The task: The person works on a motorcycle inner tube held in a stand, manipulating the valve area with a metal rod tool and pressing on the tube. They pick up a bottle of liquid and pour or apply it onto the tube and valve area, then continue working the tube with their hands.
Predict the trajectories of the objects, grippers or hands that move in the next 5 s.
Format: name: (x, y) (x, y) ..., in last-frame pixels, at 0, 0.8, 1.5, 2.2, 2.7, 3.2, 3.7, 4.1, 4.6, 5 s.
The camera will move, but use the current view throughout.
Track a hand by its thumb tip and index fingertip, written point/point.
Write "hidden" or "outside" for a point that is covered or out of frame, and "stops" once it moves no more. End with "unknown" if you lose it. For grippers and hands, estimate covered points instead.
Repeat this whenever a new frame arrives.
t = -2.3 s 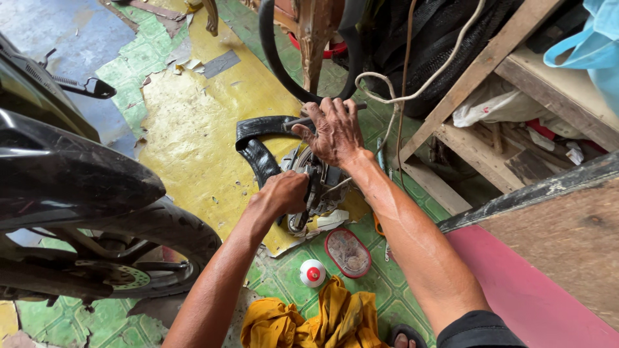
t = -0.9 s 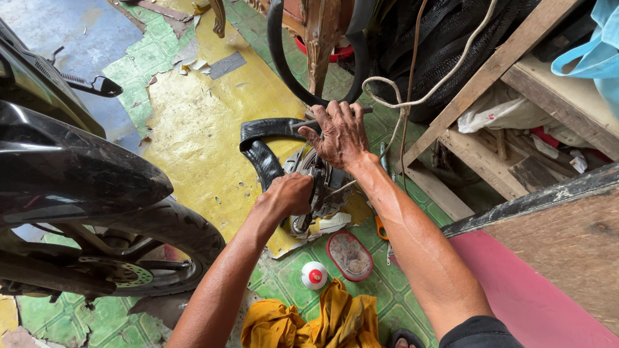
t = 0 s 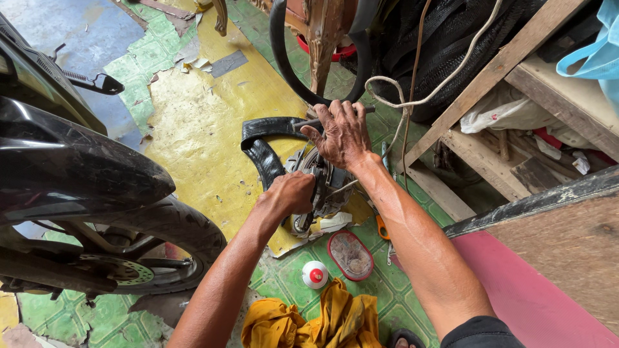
left hand: (301, 204)/(301, 199) (302, 204)/(302, 199) (281, 190)/(279, 192) (304, 192)/(300, 191) (304, 192)/(301, 190) (304, 191)/(304, 187) (305, 191)/(305, 187) (309, 189)/(305, 187) (313, 192)/(305, 187) (315, 192)/(306, 188)

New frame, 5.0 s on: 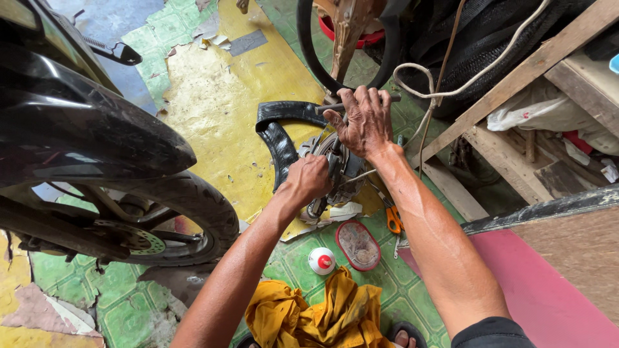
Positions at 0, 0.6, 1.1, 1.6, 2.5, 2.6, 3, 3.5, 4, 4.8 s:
right hand: (323, 113)/(342, 93) (324, 114)/(342, 94) (325, 113)/(342, 93) (325, 113)/(342, 93) (325, 113)/(342, 94) (325, 113)/(341, 93) (325, 112)/(342, 93) (325, 113)/(342, 94) (325, 113)/(342, 94) (332, 114)/(349, 105)

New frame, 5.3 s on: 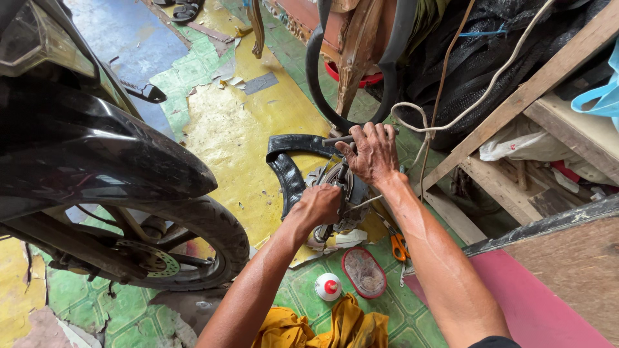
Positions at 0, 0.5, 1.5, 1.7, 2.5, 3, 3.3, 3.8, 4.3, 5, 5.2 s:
left hand: (328, 215)/(329, 208) (328, 208)/(329, 209) (331, 209)/(332, 191) (330, 211)/(332, 181) (318, 206)/(335, 191) (342, 207)/(337, 183) (336, 211)/(332, 199) (325, 210)/(330, 200) (326, 210)/(338, 180) (321, 210)/(338, 192) (323, 210)/(338, 190)

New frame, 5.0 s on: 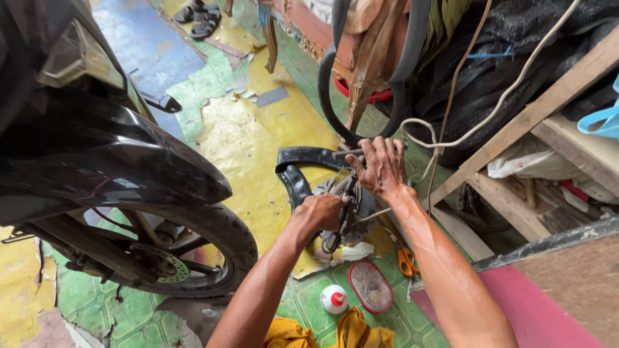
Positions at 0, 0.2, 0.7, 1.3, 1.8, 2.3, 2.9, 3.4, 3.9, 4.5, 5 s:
left hand: (328, 222)/(345, 205) (330, 222)/(346, 203) (327, 217)/(343, 207) (328, 231)/(343, 207) (310, 218)/(313, 222) (321, 245)/(314, 237) (319, 240)/(317, 241) (326, 214)/(340, 203) (331, 217)/(341, 207) (343, 211)/(340, 209) (341, 213)/(340, 208)

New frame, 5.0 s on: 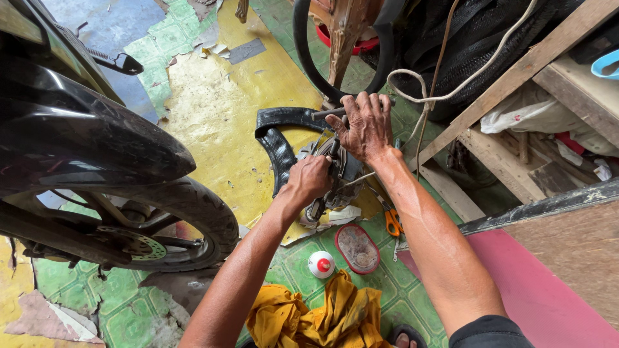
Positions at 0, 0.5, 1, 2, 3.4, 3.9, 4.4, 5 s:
right hand: (326, 118)/(346, 104) (326, 118)/(346, 104) (326, 118)/(346, 105) (312, 125)/(348, 115) (319, 123)/(347, 112) stops

